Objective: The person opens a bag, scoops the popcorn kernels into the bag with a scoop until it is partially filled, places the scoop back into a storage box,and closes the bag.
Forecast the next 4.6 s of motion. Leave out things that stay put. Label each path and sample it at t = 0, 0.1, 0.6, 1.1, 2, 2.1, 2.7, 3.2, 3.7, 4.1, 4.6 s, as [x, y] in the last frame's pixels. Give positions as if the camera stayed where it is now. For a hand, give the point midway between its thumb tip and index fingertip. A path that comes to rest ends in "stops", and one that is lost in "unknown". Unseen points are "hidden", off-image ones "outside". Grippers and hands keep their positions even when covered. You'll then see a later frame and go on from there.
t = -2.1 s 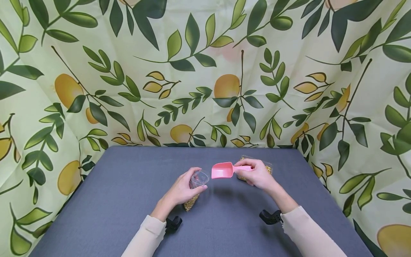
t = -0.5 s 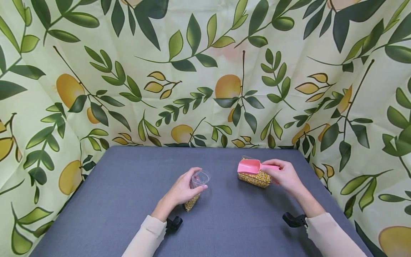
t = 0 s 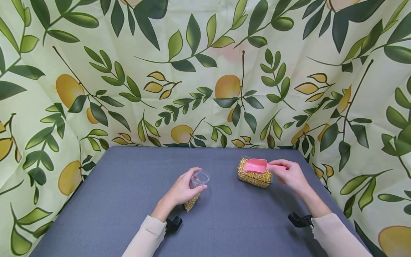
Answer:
pink plastic scoop: [260, 166] [261, 166] [266, 166] [270, 167] [271, 169] [271, 169] [269, 170] [266, 170] [264, 170] stops
right hand: [272, 168] [273, 168] [278, 168] [282, 169] [282, 170] [282, 170] [279, 169] [275, 170] [272, 171] stops

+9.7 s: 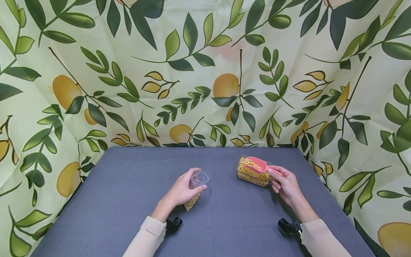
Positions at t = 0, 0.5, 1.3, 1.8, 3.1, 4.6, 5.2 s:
pink plastic scoop: [260, 166] [257, 165] [252, 164] [247, 164] [232, 169] [219, 172] [216, 174]
right hand: [271, 170] [270, 169] [265, 167] [260, 168] [244, 171] [231, 175] [227, 176]

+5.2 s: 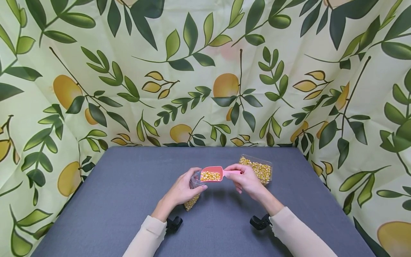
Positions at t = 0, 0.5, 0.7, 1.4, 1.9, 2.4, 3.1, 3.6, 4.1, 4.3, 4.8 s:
pink plastic scoop: [216, 173] [214, 175] [214, 175] [212, 175] [212, 174] [213, 174] [215, 173] [220, 172] [226, 171] [228, 171] [235, 170]
right hand: [227, 175] [224, 175] [224, 175] [222, 175] [222, 175] [222, 175] [225, 174] [230, 173] [236, 172] [239, 172] [245, 172]

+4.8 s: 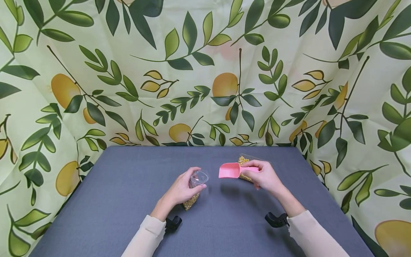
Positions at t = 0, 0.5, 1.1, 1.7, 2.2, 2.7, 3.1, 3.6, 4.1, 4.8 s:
pink plastic scoop: [234, 170] [239, 170] [249, 168] [257, 168] [262, 167] [267, 167] [269, 167] [269, 168] [267, 169] [264, 171]
right hand: [244, 172] [250, 171] [261, 170] [268, 168] [273, 168] [277, 168] [280, 169] [279, 169] [277, 170] [273, 171]

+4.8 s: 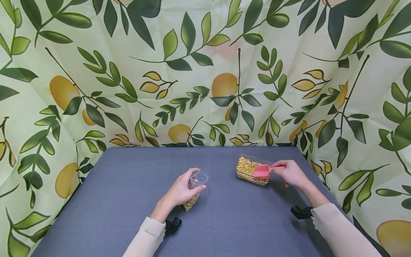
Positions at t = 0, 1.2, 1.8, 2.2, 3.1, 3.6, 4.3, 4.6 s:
pink plastic scoop: [265, 171] [259, 171] [257, 170] [256, 170] [257, 170] [258, 169] stops
right hand: [274, 171] [267, 173] [265, 172] [263, 172] [267, 171] stops

